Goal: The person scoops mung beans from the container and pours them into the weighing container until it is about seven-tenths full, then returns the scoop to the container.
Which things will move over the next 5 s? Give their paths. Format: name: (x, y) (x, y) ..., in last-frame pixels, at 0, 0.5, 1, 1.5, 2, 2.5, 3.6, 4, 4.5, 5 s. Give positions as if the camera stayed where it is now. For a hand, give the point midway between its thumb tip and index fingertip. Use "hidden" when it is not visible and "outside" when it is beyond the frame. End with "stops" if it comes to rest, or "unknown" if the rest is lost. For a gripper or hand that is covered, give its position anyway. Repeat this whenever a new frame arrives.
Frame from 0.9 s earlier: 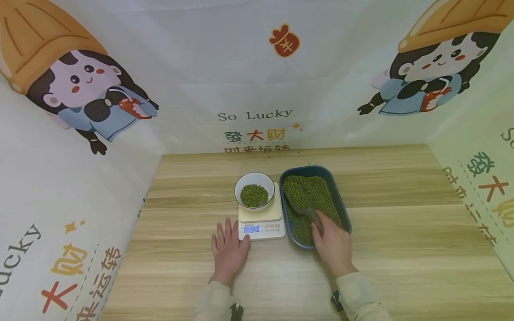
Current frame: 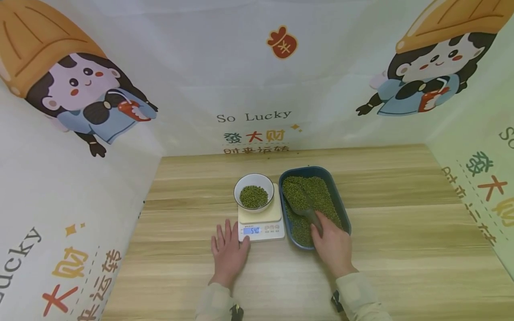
translucent gray plastic scoop: (300, 203) (300, 203) (300, 203) (300, 203) (300, 202) (300, 202) (300, 198) (300, 184) (280, 179) (272, 182)
right hand: (305, 214) (305, 214) (305, 214) (305, 214) (305, 214) (305, 214) (306, 212) (309, 200) (293, 188) (285, 186)

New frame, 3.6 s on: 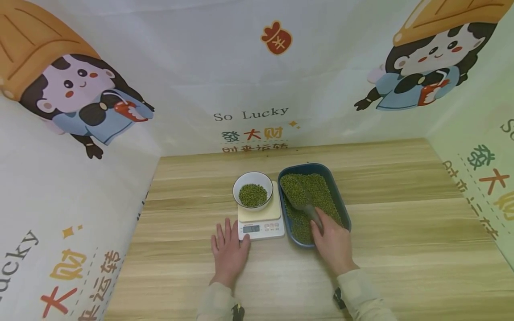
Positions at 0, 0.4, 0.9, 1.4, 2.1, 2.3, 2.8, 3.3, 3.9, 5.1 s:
translucent gray plastic scoop: (299, 195) (299, 182) (278, 178) (270, 180) (274, 181) (271, 181) (265, 179) (269, 177) (332, 204) (325, 208)
right hand: (305, 210) (308, 198) (291, 186) (283, 184) (287, 182) (284, 180) (276, 177) (278, 175) (333, 195) (329, 213)

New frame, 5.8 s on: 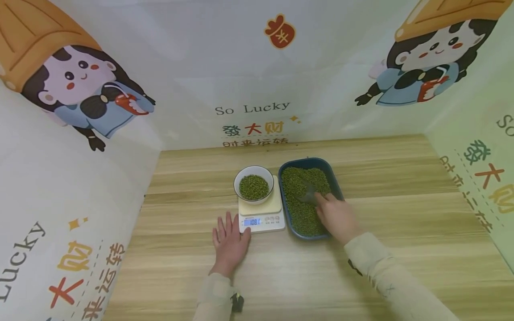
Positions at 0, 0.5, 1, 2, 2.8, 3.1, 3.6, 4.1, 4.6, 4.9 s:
translucent gray plastic scoop: (306, 193) (302, 191) (301, 190) (301, 187) (301, 183) stops

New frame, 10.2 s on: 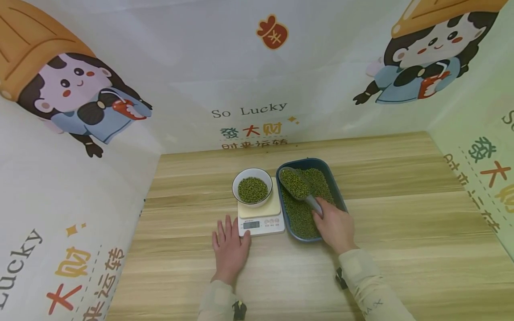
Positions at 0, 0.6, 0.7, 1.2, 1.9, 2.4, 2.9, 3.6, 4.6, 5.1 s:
translucent gray plastic scoop: (298, 187) (297, 188) (298, 188) (298, 189) (297, 188) (298, 179) (279, 169) (267, 184) stops
right hand: (304, 202) (304, 202) (304, 202) (303, 202) (304, 204) (304, 195) (290, 180) (281, 187) (282, 181) (276, 175)

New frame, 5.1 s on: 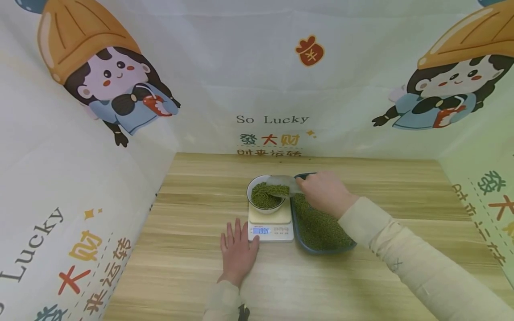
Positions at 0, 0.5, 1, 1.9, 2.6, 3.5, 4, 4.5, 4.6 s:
translucent gray plastic scoop: (283, 186) (282, 185) (283, 185) (341, 207) (337, 235) (311, 209) stops
right hand: (294, 183) (295, 183) (296, 182) (344, 203) (338, 225) (313, 211) stops

